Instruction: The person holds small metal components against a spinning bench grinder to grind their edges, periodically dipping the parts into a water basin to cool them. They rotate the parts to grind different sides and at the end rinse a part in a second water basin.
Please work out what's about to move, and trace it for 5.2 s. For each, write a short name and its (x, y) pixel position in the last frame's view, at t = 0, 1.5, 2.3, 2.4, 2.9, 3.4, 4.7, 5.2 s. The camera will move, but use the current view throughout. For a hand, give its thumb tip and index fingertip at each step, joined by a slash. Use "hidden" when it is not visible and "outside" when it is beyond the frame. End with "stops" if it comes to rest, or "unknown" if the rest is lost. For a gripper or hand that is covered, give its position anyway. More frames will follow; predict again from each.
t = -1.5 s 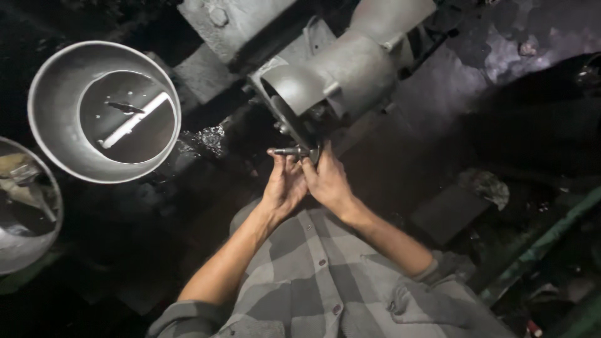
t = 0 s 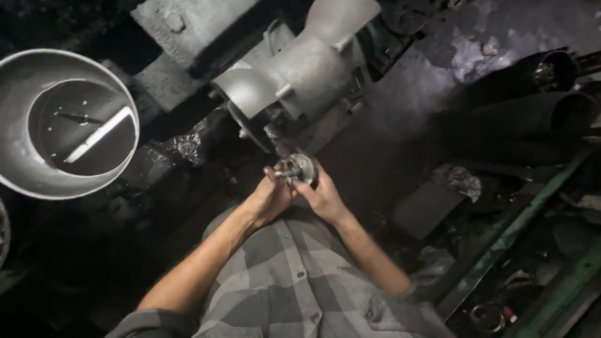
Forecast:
metal disc with shaft: (295, 170) (319, 174) (274, 155) (276, 155) (293, 159) (300, 177) (313, 162) (273, 156)
left hand: (266, 171)/(301, 160) (286, 176)/(316, 163) (248, 154)/(273, 159) (251, 157)/(275, 159) (268, 155)/(294, 156) (283, 185)/(300, 165) (284, 168)/(316, 159) (240, 151)/(275, 148)
right hand: (294, 181)/(296, 156) (319, 184)/(332, 158) (274, 161)/(281, 148) (276, 162)/(282, 148) (290, 166)/(298, 153) (297, 184)/(306, 158) (309, 181)/(329, 154) (273, 164)/(276, 147)

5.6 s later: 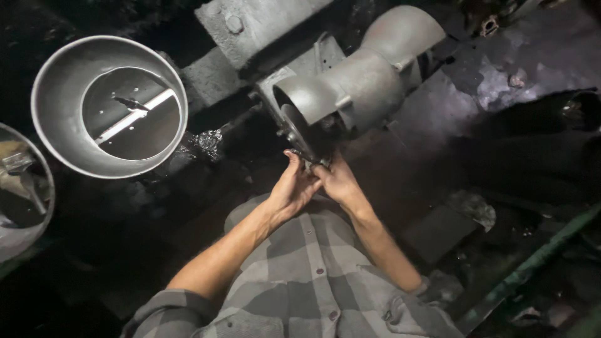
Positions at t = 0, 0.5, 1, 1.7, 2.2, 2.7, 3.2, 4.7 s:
metal disc with shaft: (312, 160) (354, 176) (305, 161) (319, 166) (326, 176) (322, 169) (297, 195) outside
brush with yellowish bristles: (19, 165) (19, 165) (19, 165) (19, 165) (19, 165) (19, 165) (19, 165) outside
left hand: (290, 152)/(317, 150) (324, 179)/(348, 166) (276, 156)/(310, 154) (294, 156)/(332, 158) (329, 173)/(341, 175) (322, 154)/(334, 159) (287, 182)/(295, 182) outside
right hand: (314, 168)/(316, 151) (349, 192)/(372, 167) (310, 167)/(317, 146) (326, 170)/(338, 155) (324, 182)/(329, 163) (318, 154)/(327, 146) (300, 192)/(293, 183) outside

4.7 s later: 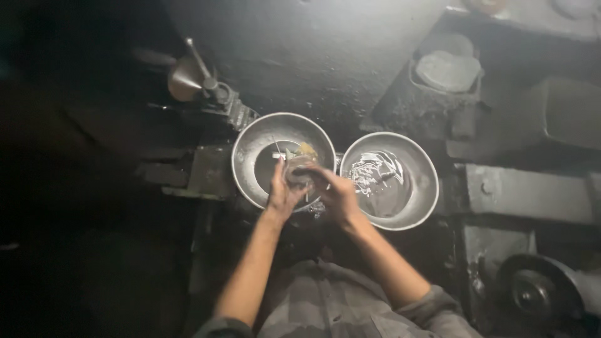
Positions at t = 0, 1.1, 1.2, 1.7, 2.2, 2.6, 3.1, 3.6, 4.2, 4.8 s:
metal disc with shaft: (299, 173) (305, 163) (305, 162) (287, 160) (282, 167) (281, 177) (285, 180) (287, 175) (295, 183) (274, 183)
brush with yellowish bristles: (317, 164) (325, 142) (339, 131) (317, 164) (319, 166) (337, 156) (338, 154) (343, 163) (332, 159) (368, 163)
left hand: (279, 160)/(296, 156) (290, 136)/(316, 146) (290, 137)/(317, 145) (272, 142)/(287, 137) (259, 153)/(275, 144) (260, 162)/(272, 150) (265, 162)/(280, 148) (266, 157)/(286, 149) (275, 157)/(304, 162) (276, 167)/(277, 162)
right hand: (312, 177)/(309, 162) (342, 141)/(334, 134) (348, 141)/(339, 133) (319, 181)/(316, 166) (325, 187)/(322, 173) (325, 176)/(331, 164) (347, 170)/(342, 159) (347, 168)/(345, 165) (343, 158)/(340, 155) (374, 165)/(371, 160)

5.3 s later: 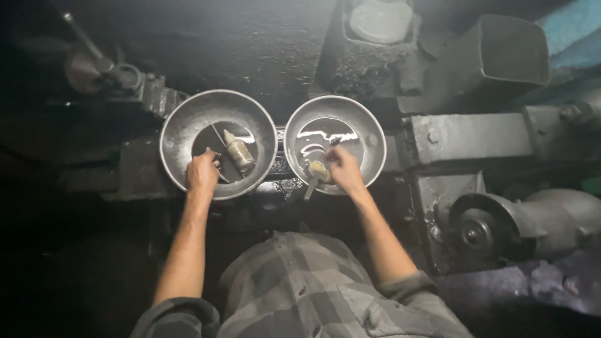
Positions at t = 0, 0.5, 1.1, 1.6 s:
dark metal crank part with connecting rod: (333, 144) (328, 142) (395, 73) (366, 113)
left hand: (215, 156)/(220, 150) (228, 162)/(223, 155) (221, 162)/(217, 152) (219, 163)/(219, 150)
right hand: (332, 162)/(323, 150) (340, 122)/(338, 133) (399, 75)/(387, 70) (370, 109)/(360, 113)

